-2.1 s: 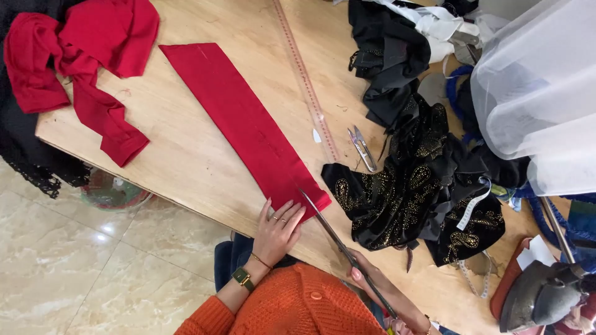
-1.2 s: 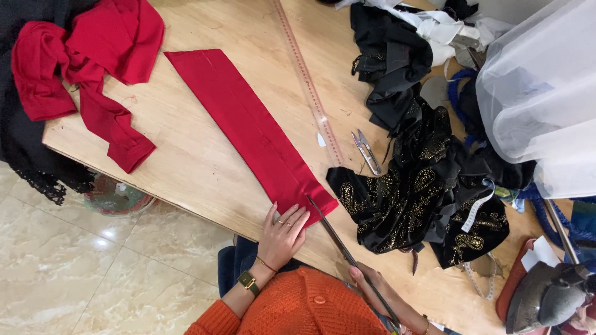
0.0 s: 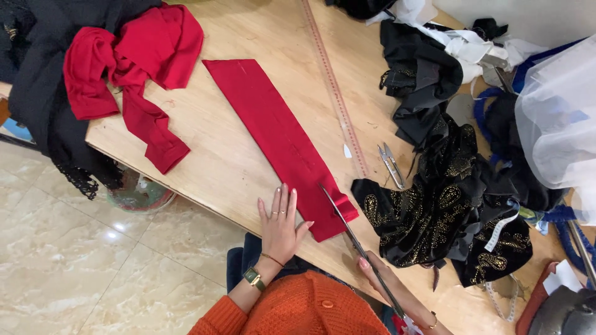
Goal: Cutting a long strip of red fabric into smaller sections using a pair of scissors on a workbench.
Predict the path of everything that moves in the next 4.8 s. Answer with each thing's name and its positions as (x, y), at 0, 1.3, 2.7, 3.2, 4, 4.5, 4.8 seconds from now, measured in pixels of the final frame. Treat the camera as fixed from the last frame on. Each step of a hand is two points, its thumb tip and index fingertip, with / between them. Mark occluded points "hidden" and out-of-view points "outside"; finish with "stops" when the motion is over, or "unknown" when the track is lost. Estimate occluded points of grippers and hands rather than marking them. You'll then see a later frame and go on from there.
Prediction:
left hand: (313, 222)/(295, 190) (259, 125)/(235, 104) (255, 105)/(244, 83) (291, 169)/(264, 145) (294, 139)/(307, 135) (289, 130)/(293, 138) (291, 131)/(297, 136)

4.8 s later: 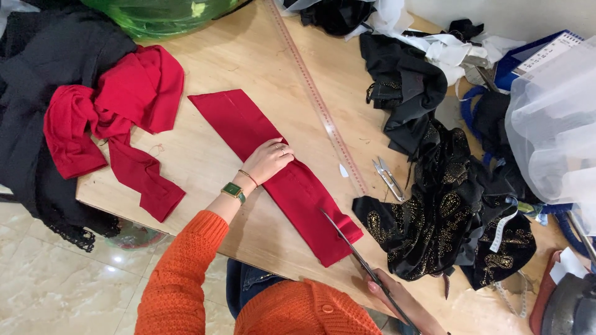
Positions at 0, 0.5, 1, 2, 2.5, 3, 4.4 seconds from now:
left hand: (284, 156)/(290, 160) (271, 170)/(254, 150) (282, 219)/(279, 201) (267, 173)/(247, 148) (264, 164)/(248, 139) (253, 149)/(236, 124) (274, 185)/(261, 162)

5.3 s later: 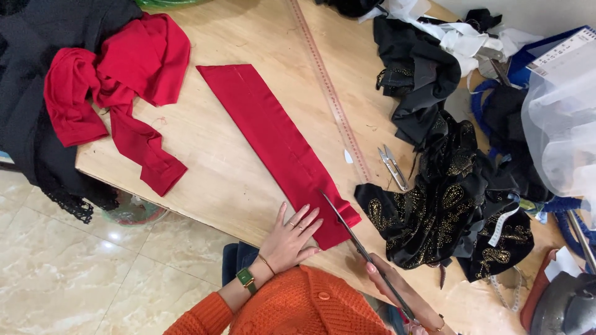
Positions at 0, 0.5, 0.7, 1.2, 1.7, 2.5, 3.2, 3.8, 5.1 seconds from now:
large tailor scissors: (363, 250) (361, 251) (355, 242) (349, 235) (341, 222) (333, 213) (333, 213) (335, 221) (335, 219)
left hand: (321, 250)/(323, 220) (321, 251)/(323, 220) (319, 251)/(321, 219) (319, 251)/(320, 220) (315, 250)/(318, 220) (265, 187)/(258, 153) (258, 170)/(252, 137) (286, 126)/(294, 125) (290, 124)/(286, 125)
right hand: (363, 263)/(357, 274) (364, 262)/(363, 280) (351, 252)/(356, 266) (348, 242)/(353, 259) (335, 227)/(341, 240) (332, 224)/(337, 239) (332, 225)/(336, 238) (331, 230)/(333, 239) (330, 229)/(337, 238)

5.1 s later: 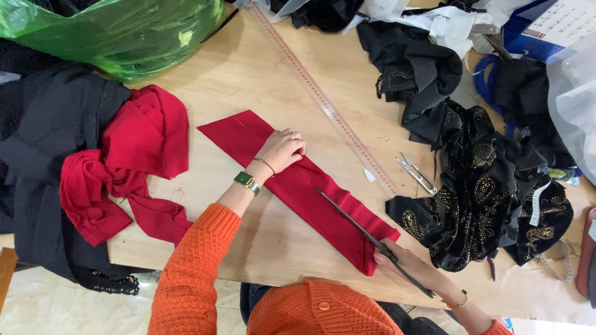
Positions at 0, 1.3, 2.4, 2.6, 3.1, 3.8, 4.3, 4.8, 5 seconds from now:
left hand: (301, 154)/(297, 156) (303, 157)/(298, 160) (301, 149)/(301, 152) (307, 186)/(297, 163) (282, 174)/(252, 150) (303, 203)/(290, 176) (323, 242)/(314, 208) stops
right hand: (374, 254)/(381, 260) (374, 254)/(371, 254) (373, 253)/(372, 256) (372, 251)/(375, 258) (372, 251)/(365, 251) (372, 253)/(365, 252) (371, 249)/(366, 248) (369, 242)/(378, 255) (372, 243)/(380, 258)

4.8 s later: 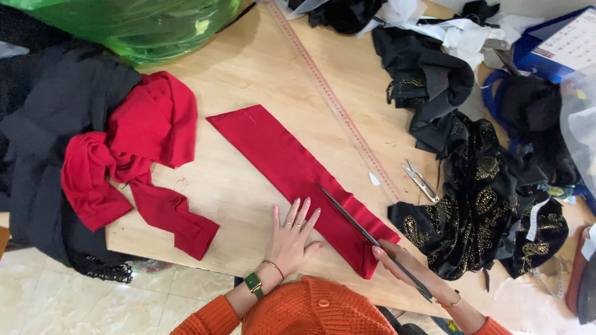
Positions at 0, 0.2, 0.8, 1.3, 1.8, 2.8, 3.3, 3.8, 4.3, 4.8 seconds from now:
large tailor scissors: (373, 241) (373, 240) (356, 224) (353, 222) (344, 212) (330, 200) (331, 199) (332, 200) (322, 190) (318, 184)
left hand: (325, 244)/(320, 209) (324, 244)/(320, 209) (324, 242)/(319, 208) (323, 243)/(317, 209) (323, 244)/(318, 210) (322, 244)/(317, 210) (322, 244)/(316, 209) (253, 153)/(235, 129) stops
right hand: (372, 247)/(381, 261) (376, 249)/(382, 264) (351, 235)/(355, 243) (348, 228)/(358, 242) (339, 221)/(342, 225) (324, 207)/(329, 214) (326, 202)/(333, 217) (327, 207)/(336, 217) (315, 197)/(321, 204) (311, 189)/(320, 204)

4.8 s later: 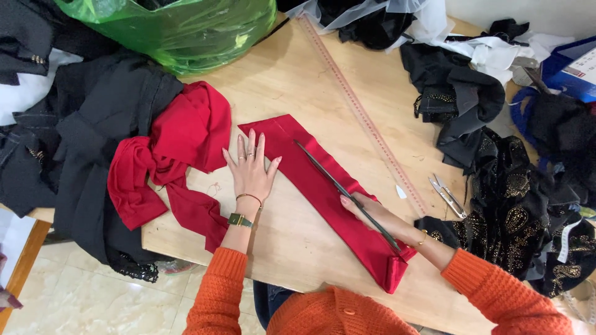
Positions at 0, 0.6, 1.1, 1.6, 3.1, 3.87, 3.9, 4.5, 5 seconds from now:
large tailor scissors: (346, 194) (341, 187) (331, 178) (331, 176) (321, 167) (362, 150) (367, 155) (413, 223) (384, 235)
narrow red fabric strip: hidden hidden hidden hidden (348, 178) (385, 166) (387, 166) (388, 172) (388, 172)
left hand: (280, 158)/(263, 135) (280, 158)/(261, 135) (280, 158)/(261, 135) (280, 158)/(261, 135) (280, 159)/(262, 136) (278, 159)/(259, 135) (278, 159)/(258, 135) (375, 275)/(369, 223) (328, 255)/(334, 249)
right hand: (340, 198)/(347, 213) (334, 188)/(340, 204) (324, 180)/(330, 193) (323, 179)/(331, 194) (312, 169)/(323, 186) (351, 165)/(364, 166) (354, 168)/(367, 169) (407, 248)/(414, 243) (386, 259)/(376, 239)

